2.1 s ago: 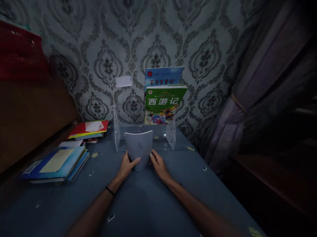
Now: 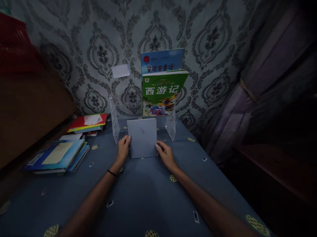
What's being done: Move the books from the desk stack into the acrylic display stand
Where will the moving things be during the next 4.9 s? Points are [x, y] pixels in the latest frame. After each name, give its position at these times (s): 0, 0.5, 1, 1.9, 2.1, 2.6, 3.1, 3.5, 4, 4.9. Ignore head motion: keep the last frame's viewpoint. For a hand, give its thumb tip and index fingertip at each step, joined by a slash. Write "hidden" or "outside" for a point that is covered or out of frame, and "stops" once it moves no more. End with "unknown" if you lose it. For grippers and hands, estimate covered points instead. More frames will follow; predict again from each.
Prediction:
grey notebook: [143, 138] [141, 141] [145, 137] [159, 89] [161, 78] [162, 84] [162, 89] [160, 99] stops
left hand: [132, 135]/[128, 144] [130, 136]/[131, 143] [136, 130]/[133, 138] [146, 86]/[142, 92] [146, 78]/[144, 83] [148, 86]/[146, 89] [149, 90]/[146, 94] [147, 98]/[147, 102] stops
right hand: [155, 144]/[152, 146] [153, 146]/[151, 149] [157, 142]/[154, 142] [172, 94]/[172, 95] [173, 86]/[174, 86] [175, 92]/[173, 92] [175, 96]/[173, 94] [174, 100]/[173, 98] [175, 99]/[174, 99] [176, 100]/[174, 100]

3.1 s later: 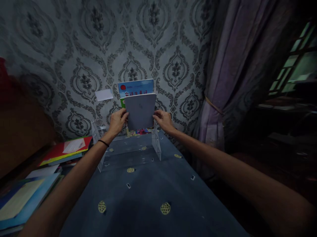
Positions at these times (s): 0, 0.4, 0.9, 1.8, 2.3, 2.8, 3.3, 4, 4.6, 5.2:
grey notebook: [140, 112] [140, 120] stops
blue picture book with carp cover: [19, 201] [19, 201] [19, 201] [19, 201] [19, 201] [19, 201] [19, 201] [13, 202] [30, 208] [85, 215]
left hand: [128, 114]/[126, 117] [128, 120]/[128, 124] [128, 121]/[128, 124] [127, 122]/[126, 124] [125, 130]/[124, 132] [114, 171]/[115, 174] [94, 178]/[97, 181] [41, 195]/[36, 189] [60, 207]/[64, 192] [116, 217]/[114, 201]
right hand: [153, 116]/[151, 115] [153, 120]/[152, 119] [153, 120]/[153, 119] [154, 120]/[153, 121] [154, 124]/[155, 127] [133, 169]/[137, 174] [112, 191]/[118, 196] [108, 199]/[114, 202] [109, 199]/[112, 198] [113, 193]/[114, 185]

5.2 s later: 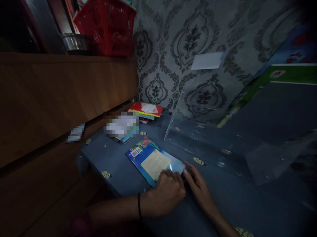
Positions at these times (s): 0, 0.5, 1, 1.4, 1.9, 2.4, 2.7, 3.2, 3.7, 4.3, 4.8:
blue picture book with carp cover: [155, 163] [155, 166] [155, 166] [157, 160] [181, 172] [173, 180] [170, 181] stops
left hand: [178, 187]/[179, 174] [150, 149]/[152, 143] [153, 194]/[162, 167] [156, 178]/[161, 173] [165, 151]/[161, 164] unknown
right hand: [184, 169]/[180, 162] [178, 172]/[175, 167] [180, 170]/[176, 167] [185, 170]/[180, 164] [185, 178]/[182, 174] [191, 176]/[196, 188] [187, 178]/[195, 188] [186, 178]/[195, 187] [191, 176]/[188, 169] [190, 176]/[185, 168] [190, 176]/[185, 168]

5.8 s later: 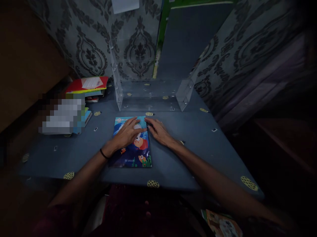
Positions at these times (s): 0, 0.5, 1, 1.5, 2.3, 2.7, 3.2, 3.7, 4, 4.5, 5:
left hand: [137, 132]/[146, 131] [139, 151]/[150, 150] [136, 165]/[149, 165] [120, 130]/[122, 122] [109, 144]/[117, 138] [104, 165]/[116, 158] [100, 175]/[112, 171] [104, 167]/[111, 169] [105, 166]/[113, 167] [130, 161]/[140, 155] [146, 133]/[150, 127]
right hand: [149, 127]/[143, 119] [144, 130]/[142, 122] [143, 131]/[141, 122] [143, 131]/[142, 123] [143, 131]/[141, 124] [143, 131]/[141, 123] [142, 132]/[139, 126] [121, 189]/[115, 166] [140, 184]/[134, 163] [144, 182]/[138, 163] [146, 181]/[139, 163]

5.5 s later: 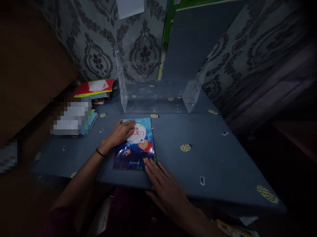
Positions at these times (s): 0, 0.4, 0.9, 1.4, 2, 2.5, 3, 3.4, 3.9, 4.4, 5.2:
blue picture book with carp cover: [135, 143] [135, 143] [135, 143] [135, 143] [135, 143] [135, 143] [137, 143] [136, 142] [136, 139] [140, 137] [140, 138]
left hand: [134, 130]/[137, 124] [126, 129]/[129, 123] [125, 129]/[123, 115] [128, 132]/[125, 119] [129, 134]/[125, 120] [125, 129]/[123, 120] [125, 125]/[127, 124] [125, 123]/[127, 124] [123, 121]/[125, 122] [126, 127]/[127, 121] [128, 131]/[130, 124]
right hand: [150, 186]/[143, 165] [149, 180]/[141, 163] [123, 135]/[123, 125] [140, 132]/[140, 121] [136, 137]/[139, 121] [139, 137]/[141, 125] [140, 137]/[143, 125] [142, 136]/[143, 119] [144, 129]/[143, 123] [148, 127]/[146, 123] [128, 157]/[126, 143]

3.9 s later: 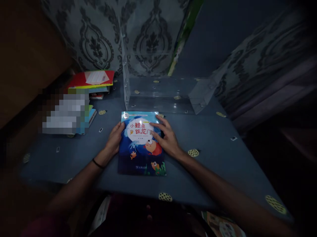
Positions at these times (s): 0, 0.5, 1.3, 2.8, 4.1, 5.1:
left hand: [127, 121]/[128, 121] [130, 128]/[130, 120] [131, 131]/[134, 124] [159, 128]/[163, 122] [134, 134]/[129, 125] [143, 163]/[159, 156]
right hand: [151, 132]/[149, 124] [153, 128]/[151, 123] [132, 162]/[129, 146] [163, 117]/[157, 111] [158, 124]/[153, 117] [166, 120]/[164, 112]

